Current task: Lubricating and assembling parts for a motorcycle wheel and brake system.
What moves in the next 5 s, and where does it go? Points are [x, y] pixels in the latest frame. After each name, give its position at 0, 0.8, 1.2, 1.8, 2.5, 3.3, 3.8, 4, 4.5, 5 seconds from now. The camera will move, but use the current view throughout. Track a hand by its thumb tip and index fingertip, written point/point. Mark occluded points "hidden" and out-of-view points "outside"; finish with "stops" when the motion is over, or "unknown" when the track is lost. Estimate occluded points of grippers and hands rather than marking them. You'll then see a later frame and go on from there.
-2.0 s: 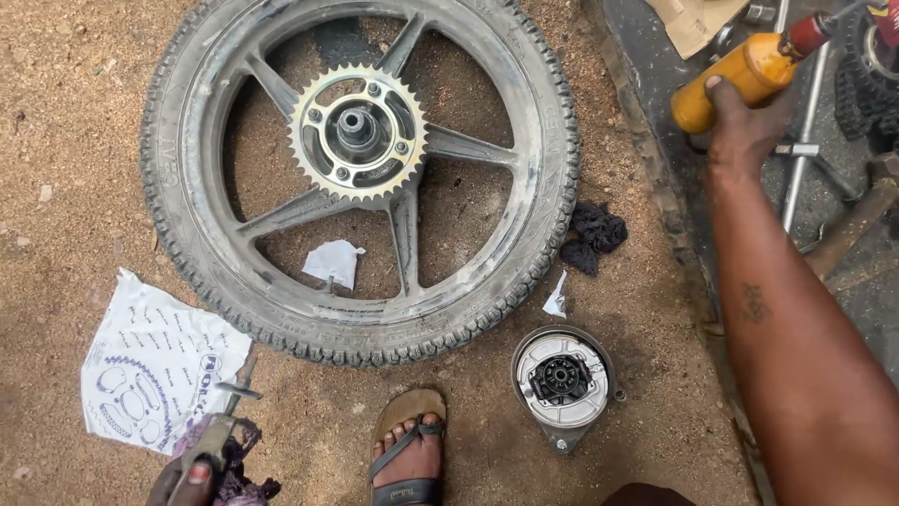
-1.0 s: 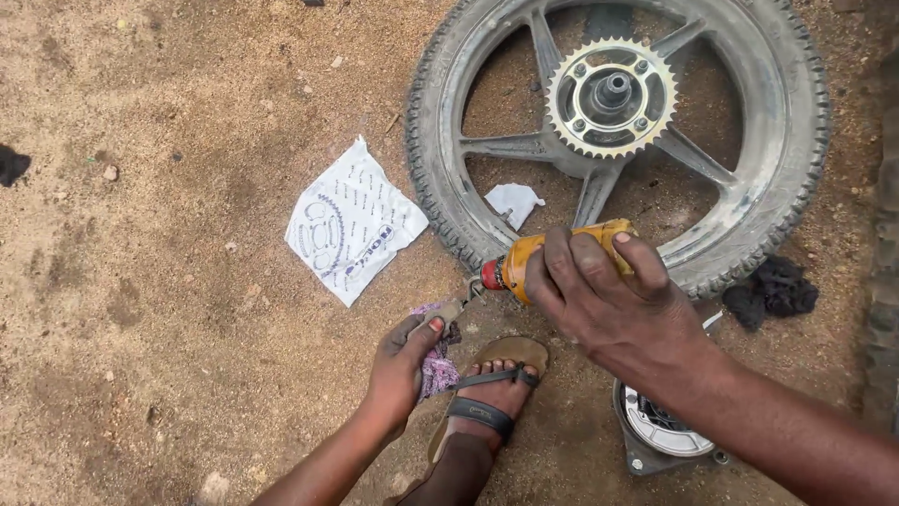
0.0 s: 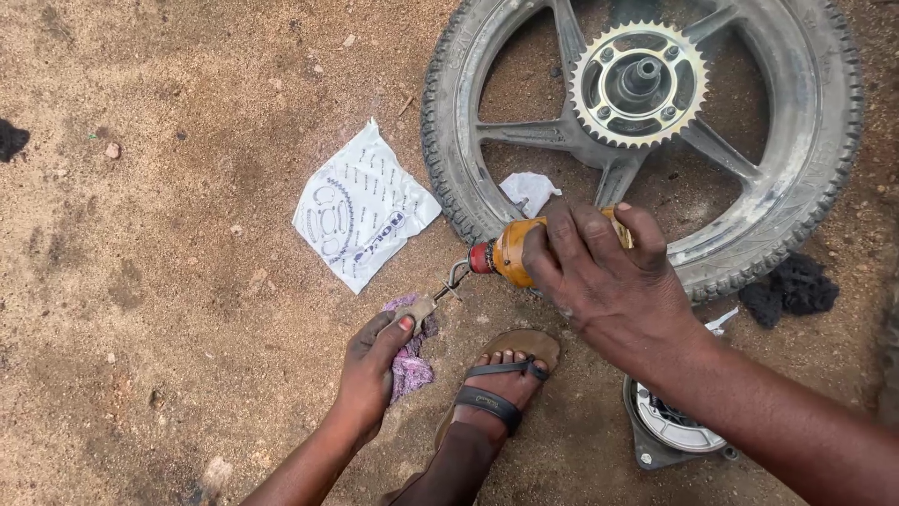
orange oil can with red cap: [537, 249] [544, 248] [558, 242] [549, 250] [577, 244] [584, 269] outside outside outside outside
metal chain adjuster with threaded bolt: [420, 309] [415, 314] [413, 311] [416, 316] [415, 317] [404, 318] [397, 317] [394, 316] [479, 340] [508, 349]
purple rag: [410, 365] [406, 367] [403, 364] [404, 366] [403, 366] [388, 370] [386, 370] [385, 370] [441, 309] [468, 316]
left hand: [406, 321]/[421, 322] [402, 325]/[416, 327] [400, 323]/[415, 323] [406, 331]/[413, 330] [404, 331]/[415, 327] [492, 366]/[495, 353] unknown
right hand: [579, 261]/[545, 233] [591, 263]/[554, 235] [596, 262]/[562, 232] [589, 267]/[557, 239] [626, 271]/[588, 232] [584, 316]/[594, 242] outside outside [584, 360]/[574, 332] [568, 355]/[549, 331]

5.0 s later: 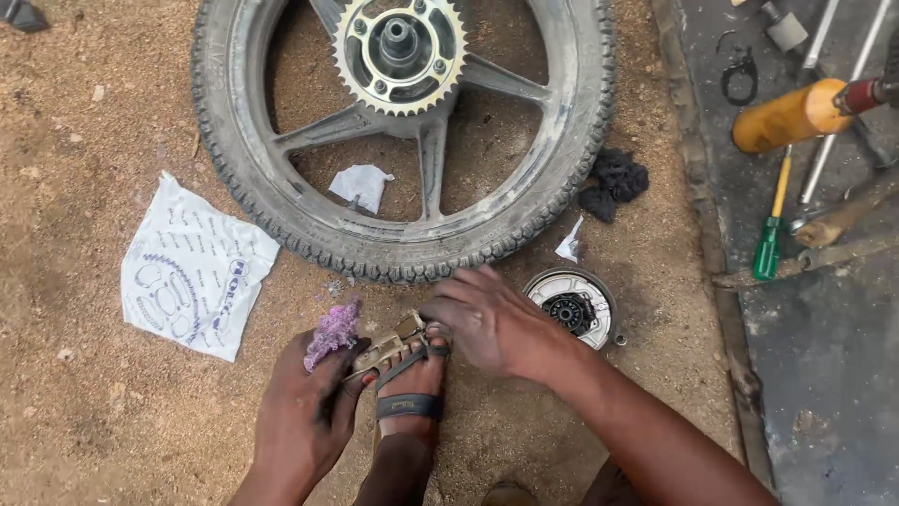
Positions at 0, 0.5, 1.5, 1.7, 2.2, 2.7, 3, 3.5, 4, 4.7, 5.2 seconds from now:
metal chain adjuster with threaded bolt: [391, 346] [401, 291] [381, 248] [477, 207] [864, 225] outside [882, 274] [865, 276] [846, 284] [835, 295] outside
purple rag: [333, 333] [391, 327] [387, 300] [450, 290] [778, 250] [803, 292] [803, 294] [768, 275] [790, 285] [780, 281] outside
left hand: [367, 376]/[360, 343] [382, 322]/[396, 302] [372, 276]/[383, 268] [460, 240]/[459, 218] [870, 244]/[853, 198] outside/[881, 237] outside/[878, 249] [888, 270]/[812, 222] outside/[841, 235] [881, 289]/[840, 243] outside
right hand: [457, 325]/[430, 309] [442, 336]/[434, 285] [427, 378]/[430, 345] [638, 313]/[629, 278] outside/[893, 272] outside outside/[882, 309] [889, 322]/[871, 310] [831, 322]/[834, 297] [837, 337]/[830, 311] [867, 360]/[874, 346]

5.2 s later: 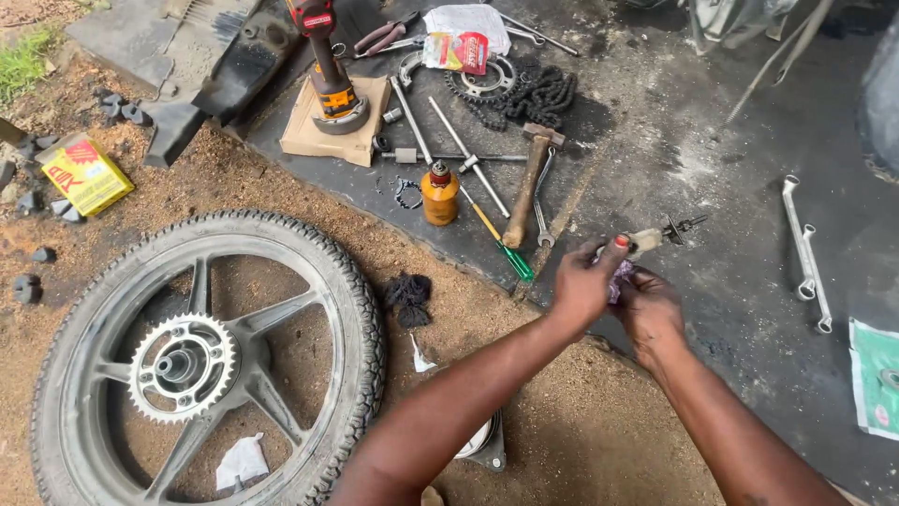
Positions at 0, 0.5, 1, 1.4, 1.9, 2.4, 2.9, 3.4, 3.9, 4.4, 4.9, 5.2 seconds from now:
metal chain adjuster with threaded bolt: [646, 240] [505, 203] [340, 224] [343, 227] [338, 229] [336, 225] [341, 220] [310, 174] [284, 159] [312, 136] [320, 148] [337, 145]
purple rag: [620, 281] [504, 253] [355, 244] [353, 247] [347, 245] [345, 242] [350, 239] [320, 204] [299, 196] [330, 183] [334, 193] [346, 193]
pliers with pink handles: [385, 34] [385, 34] [385, 34] [385, 34] [385, 34] [398, 34] outside outside [374, 166] [448, 177] [437, 171] [433, 174]
left hand: [621, 242]/[599, 240] [468, 204]/[488, 212] [325, 231]/[334, 237] [329, 232]/[333, 245] [326, 233]/[328, 245] [325, 233]/[328, 246] [328, 225]/[327, 237] [285, 182]/[301, 193] [246, 162]/[272, 167] [270, 141]/[301, 159] [272, 151]/[303, 166] [289, 153]/[319, 173]
right hand: [613, 290]/[608, 280] [642, 262]/[649, 246] [570, 133]/[581, 107] [439, 87]/[439, 81] [385, 56]/[384, 63] [407, 58]/[398, 63] [489, 26]/[483, 29] [505, 68]/[488, 49] [460, 203]/[442, 187] [463, 242]/[463, 181] [457, 240]/[465, 175] [458, 244]/[457, 190]

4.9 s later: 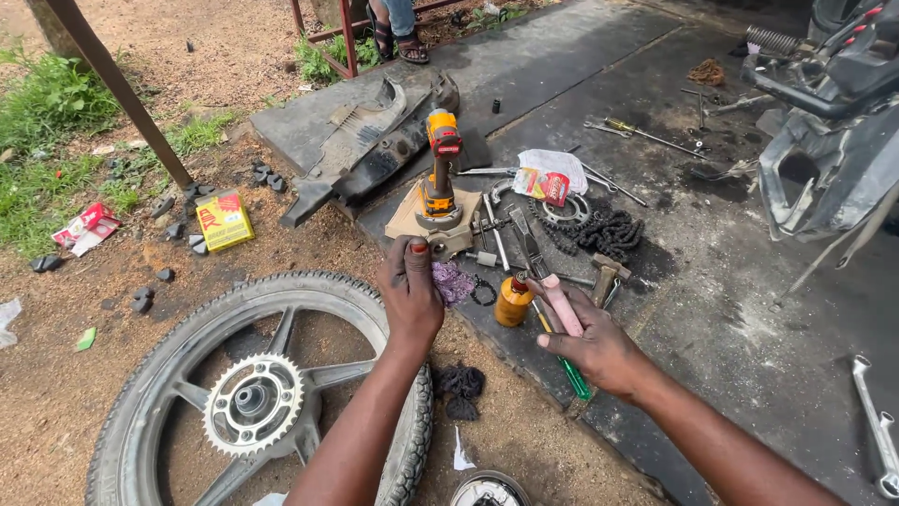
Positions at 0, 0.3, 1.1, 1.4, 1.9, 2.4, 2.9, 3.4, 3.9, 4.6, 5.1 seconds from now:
metal chain adjuster with threaded bolt: [451, 243] [461, 243] [477, 255] [475, 253] [469, 248] [460, 257] [461, 250] [471, 243] [470, 237] [454, 246] [443, 253]
purple rag: [452, 281] [459, 283] [449, 311] [453, 296] [445, 303] [444, 314] [435, 300] [447, 297] hidden hidden [428, 318]
pliers with pink handles: [545, 281] [540, 283] [550, 286] [551, 289] [549, 285] [542, 290] [545, 278] [554, 282] [560, 271] [542, 281] [526, 288]
left hand: [418, 239]/[429, 254] [426, 243]/[436, 261] [457, 256]/[463, 279] [472, 260]/[451, 253] [448, 262]/[436, 264] [444, 257]/[444, 265] [435, 251]/[430, 255] [453, 262]/[437, 248] [459, 256]/[435, 254] unknown
right hand: [539, 344]/[551, 286] [538, 348]/[541, 298] [567, 346]/[545, 321] [567, 349]/[545, 326] [566, 347]/[545, 327] [564, 347]/[545, 336] [563, 338]/[547, 320] [563, 343]/[549, 331] [570, 333]/[556, 320] unknown

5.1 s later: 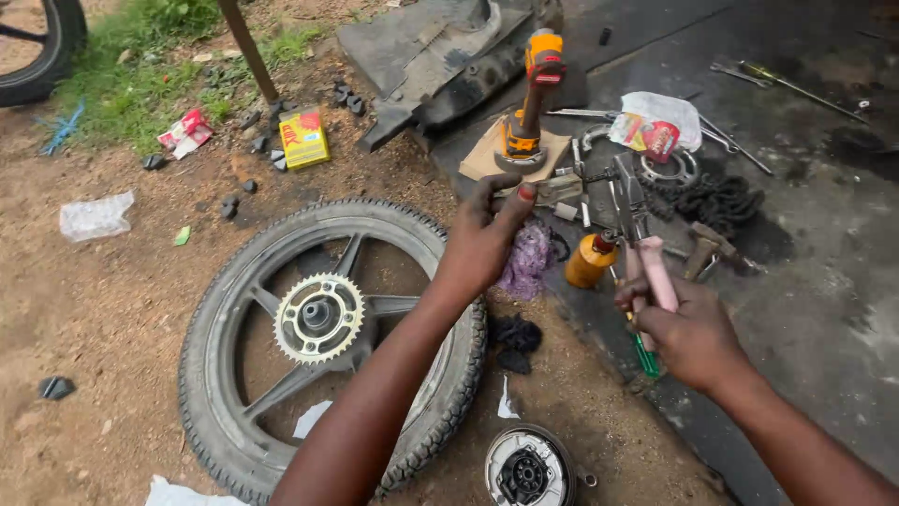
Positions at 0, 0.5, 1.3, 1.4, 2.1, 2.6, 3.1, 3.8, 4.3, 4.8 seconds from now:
metal chain adjuster with threaded bolt: [556, 190] [574, 191] [567, 194] [567, 198] [574, 200] [584, 200] [575, 194] [574, 201] [581, 202] [591, 201]
purple rag: [527, 260] [553, 245] [544, 259] [537, 252] [478, 194] [481, 186] [546, 248] [540, 251] [484, 189] [503, 219]
pliers with pink handles: [642, 246] [656, 252] [646, 251] [645, 251] [644, 256] [657, 262] [651, 258] [662, 262] [669, 259] [682, 262]
left hand: [520, 183]/[528, 189] [572, 205]/[548, 177] [546, 191]/[539, 199] [564, 209]/[536, 174] [544, 235]/[530, 196] [541, 228]/[553, 187] [546, 204]/[547, 180] [559, 219]/[535, 195] [560, 226]/[552, 180] [570, 236]/[551, 178]
right hand: [641, 310]/[628, 297] [658, 323]/[644, 308] [651, 317]/[636, 307] [649, 318]/[636, 310] [651, 327]/[635, 312] [660, 339]/[642, 312] [661, 333]/[639, 307] [672, 339]/[650, 319] [682, 337]/[662, 317] [680, 336]/[662, 322]

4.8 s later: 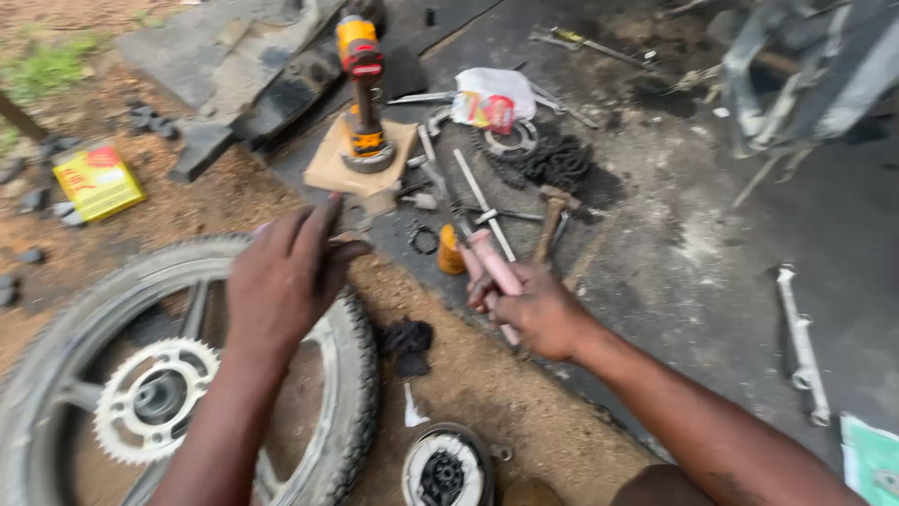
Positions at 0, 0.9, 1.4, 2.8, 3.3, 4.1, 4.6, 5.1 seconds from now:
metal chain adjuster with threaded bolt: [368, 207] [344, 203] [352, 218] [346, 206] [349, 212] [350, 202] [339, 201] [343, 205]
purple rag: [278, 247] [336, 283] [242, 234] [322, 271] [331, 286] [341, 303] [328, 300] [331, 306]
pliers with pink handles: [475, 242] [461, 243] [454, 248] [455, 248] [461, 246] [476, 215] [460, 243] [458, 243]
left hand: [358, 247]/[318, 192] [300, 205]/[309, 221] [346, 265]/[322, 217] [340, 232]/[313, 200] [342, 228]/[302, 221] [302, 190]/[322, 250] [293, 196]/[308, 256] [300, 200]/[313, 258]
right hand: [488, 310]/[474, 301] [490, 324]/[474, 313] [478, 322]/[462, 309] [479, 321]/[460, 309] [485, 316]/[467, 305] [487, 297]/[460, 246] [476, 321]/[462, 260] [471, 318]/[456, 259]

